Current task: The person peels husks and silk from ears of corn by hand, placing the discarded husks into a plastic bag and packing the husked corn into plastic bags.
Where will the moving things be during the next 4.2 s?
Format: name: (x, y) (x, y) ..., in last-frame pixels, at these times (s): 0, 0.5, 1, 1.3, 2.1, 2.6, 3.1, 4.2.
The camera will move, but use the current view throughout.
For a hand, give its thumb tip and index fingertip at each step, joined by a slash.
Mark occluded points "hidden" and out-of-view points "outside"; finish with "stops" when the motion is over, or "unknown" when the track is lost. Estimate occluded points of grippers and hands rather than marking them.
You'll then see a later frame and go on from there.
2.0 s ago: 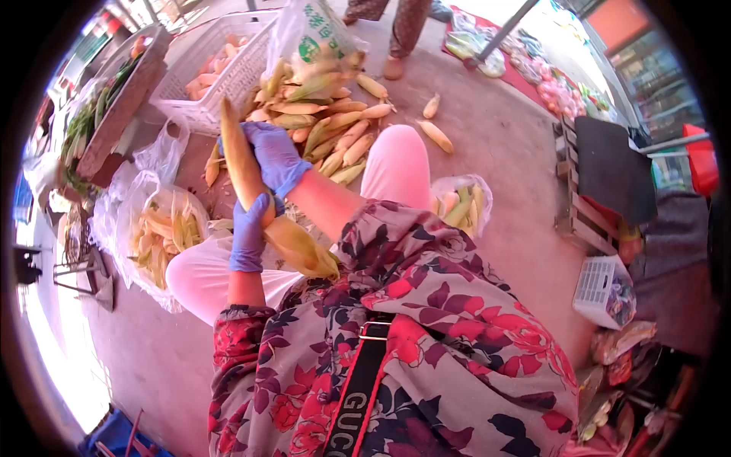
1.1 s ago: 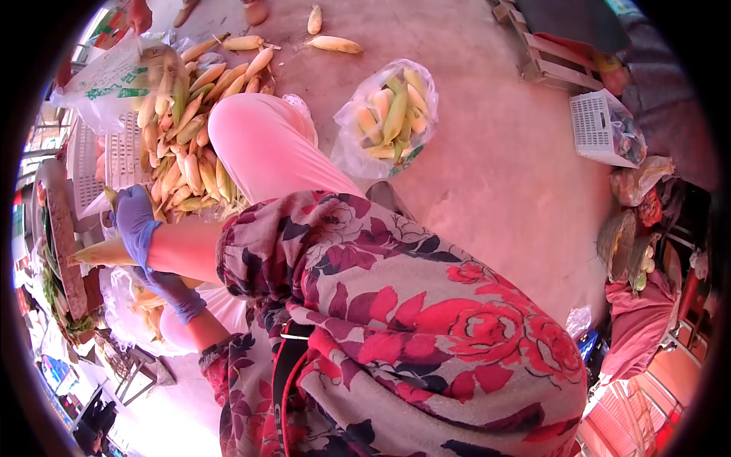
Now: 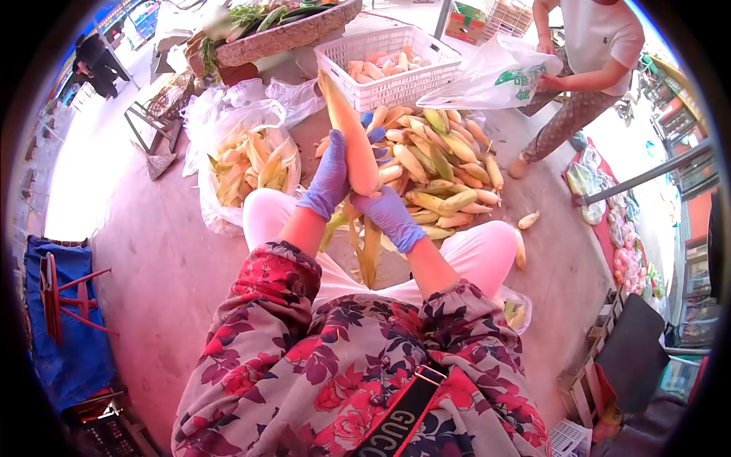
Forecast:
ear of corn: (349, 137) (366, 213) (312, 202) (333, 211) (368, 241) (414, 204) (430, 170) (314, 118)
bunch of yellow-green corn husks: (361, 234) (405, 223) (402, 149) hidden hidden hidden hidden hidden
left hand: (333, 128)/(368, 123) (371, 234)/(376, 217) (296, 193)/(330, 187) (323, 206)/(342, 202) (364, 225)/(364, 223) (375, 244)/(376, 244) (409, 226)/(392, 173) (302, 104)/(323, 112)
right hand: (351, 197)/(353, 196) (369, 263)/(376, 255) (407, 117)/(407, 120) (354, 179)/(350, 183) (373, 211)/(377, 218) (455, 154)/(438, 156) (480, 132)/(457, 131) (397, 191)/(385, 201)

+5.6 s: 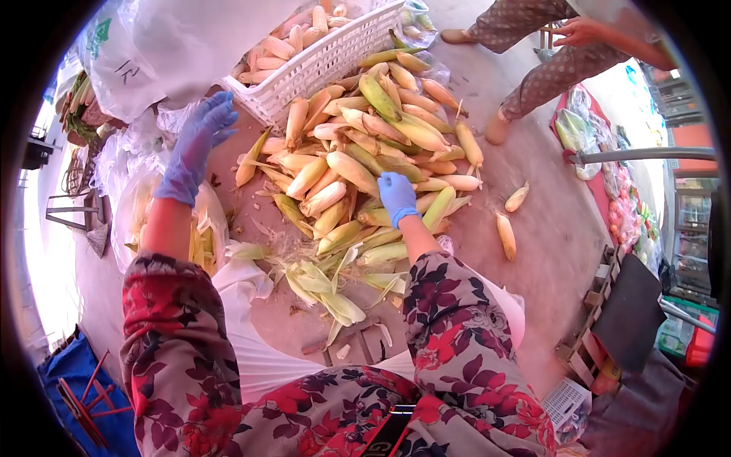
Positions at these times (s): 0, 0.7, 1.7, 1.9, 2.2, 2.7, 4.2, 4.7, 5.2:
ear of corn with yellow-green husk: (380, 98) (364, 116) (311, 416) (308, 415) (323, 400) (256, 343) (292, 348) (336, 307) (319, 284)
left hand: (226, 105)/(228, 98) (279, 245)/(269, 203) outside/(327, 420) outside/(328, 419) (291, 407)/(319, 383) (199, 359)/(253, 353) (243, 384)/(264, 369) (289, 417)/(310, 414) (343, 414)/(300, 369)
right hand: (380, 178)/(385, 176) (372, 133)/(382, 130) (306, 426)/(311, 418) (316, 445)/(319, 441) (310, 443)/(316, 445) outside (320, 443)/(308, 389) (333, 295)/(320, 307) (293, 398)/(289, 359)

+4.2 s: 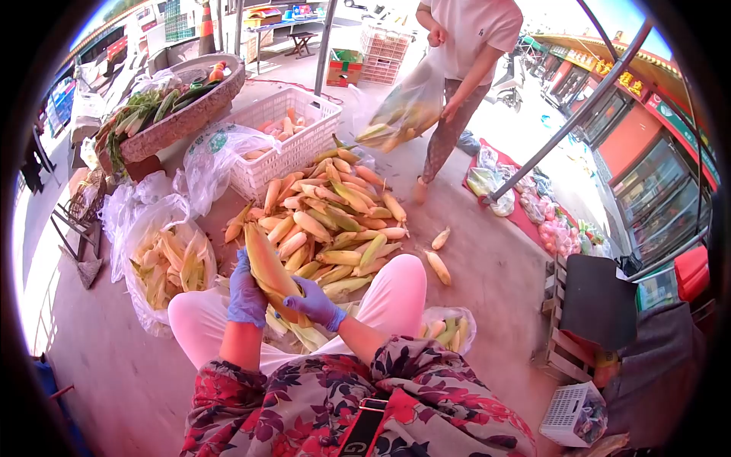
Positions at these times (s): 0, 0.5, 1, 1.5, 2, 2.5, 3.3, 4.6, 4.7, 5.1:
ear of corn with yellow-green husk: (271, 272) (304, 257) (298, 237) (252, 251) (246, 252) (247, 247) (182, 243) (434, 332) stops
bunch of green corn husks: hidden hidden hidden (280, 324) (273, 337) (291, 346) (286, 310) hidden hidden hidden
left hand: (243, 249)/(258, 243) (269, 257)/(282, 264) (303, 267)/(280, 237) (228, 258)/(238, 246) (237, 272)/(240, 244) (255, 285)/(250, 250) (198, 241)/(186, 231) (303, 278)/(302, 267) (298, 279)/(298, 269) (327, 267)/(327, 259)
right hand: (284, 304)/(280, 277) (300, 214)/(293, 226) (281, 208)/(278, 220) (264, 289)/(270, 274) (253, 310)/(256, 311) (251, 329)/(244, 319) (265, 314)/(275, 275) (428, 343)/(433, 346) (429, 337)/(437, 335) (424, 310)/(425, 314)

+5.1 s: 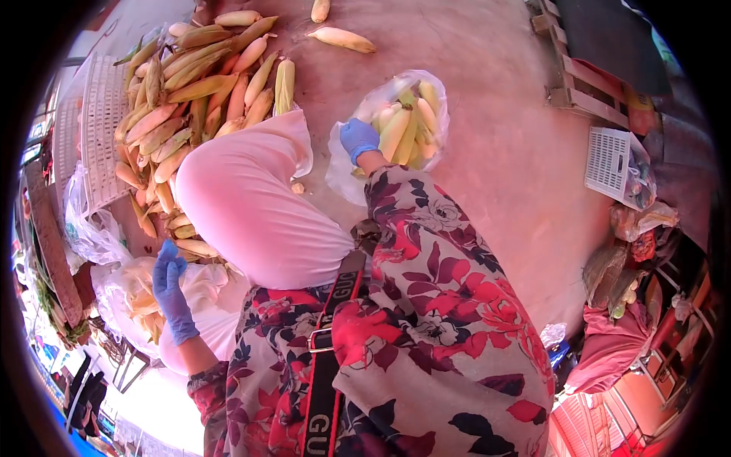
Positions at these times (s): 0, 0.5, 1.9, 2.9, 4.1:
clear plastic bag of corn: (392, 135) (415, 148) (466, 141) (417, 153) (417, 153)
left hand: (172, 264)/(168, 248) (345, 161)/(351, 170) (404, 107)/(426, 89) (161, 276)/(163, 258) (114, 326)/(115, 324)
right hand: (344, 127)/(352, 128) (340, 202)/(336, 186) (500, 192)/(501, 180) (276, 73)/(271, 71) (142, 248)/(148, 245)

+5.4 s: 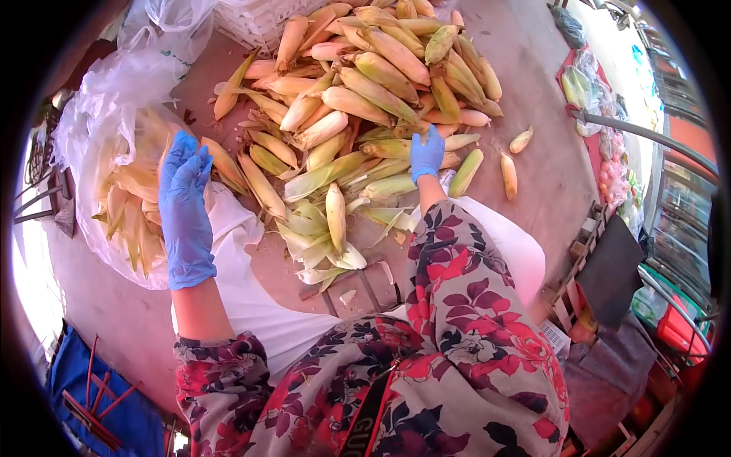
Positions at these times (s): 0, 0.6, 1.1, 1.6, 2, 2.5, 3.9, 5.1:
ear of corn with brownish husk: (400, 149) (343, 158) (370, 343) (400, 394) (376, 379) (374, 388) (348, 442) (260, 389)
left hand: (190, 155)/(188, 136) (318, 202)/(302, 129) (382, 385)/(367, 320) (406, 386)/(391, 350) (392, 398)/(377, 364) (378, 392)/(363, 361) (245, 451)/(299, 435) (152, 245)/(148, 251)
right hand: (414, 133)/(432, 128) (383, 136)/(393, 196) (431, 391)/(420, 361) (439, 425)/(454, 421) (442, 409)/(445, 415) (411, 400)/(417, 397) (390, 443)/outside outside/(412, 448)

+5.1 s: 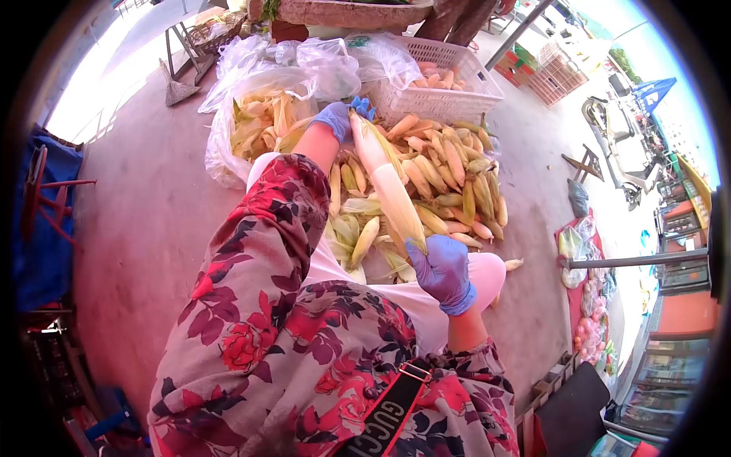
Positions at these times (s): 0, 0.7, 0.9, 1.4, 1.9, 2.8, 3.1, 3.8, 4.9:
ear of corn with brownish husk: (370, 146) (408, 165) (412, 160) (421, 178) (432, 193) (395, 160) (373, 146) (401, 159) (344, 165)
bunch of brownish corn husks: hidden hidden hidden (395, 246) (401, 239) (412, 223) (398, 209) (393, 241) (299, 84)
left hand: (351, 103)/(357, 99) (387, 119)/(403, 131) (378, 122)/(397, 113) (406, 153)/(417, 162) (432, 219)/(426, 230) (401, 174)/(412, 169) (387, 152)/(394, 146) (412, 175)/(418, 159) (357, 165)/(359, 169)
right hand: (409, 246)/(420, 253) (400, 180)/(434, 156) (403, 181)/(438, 161) (445, 156)/(428, 159) (449, 154)/(442, 156) (470, 163)/(466, 175) (427, 177)/(425, 176) (385, 204)/(388, 191) (301, 90)/(328, 73)

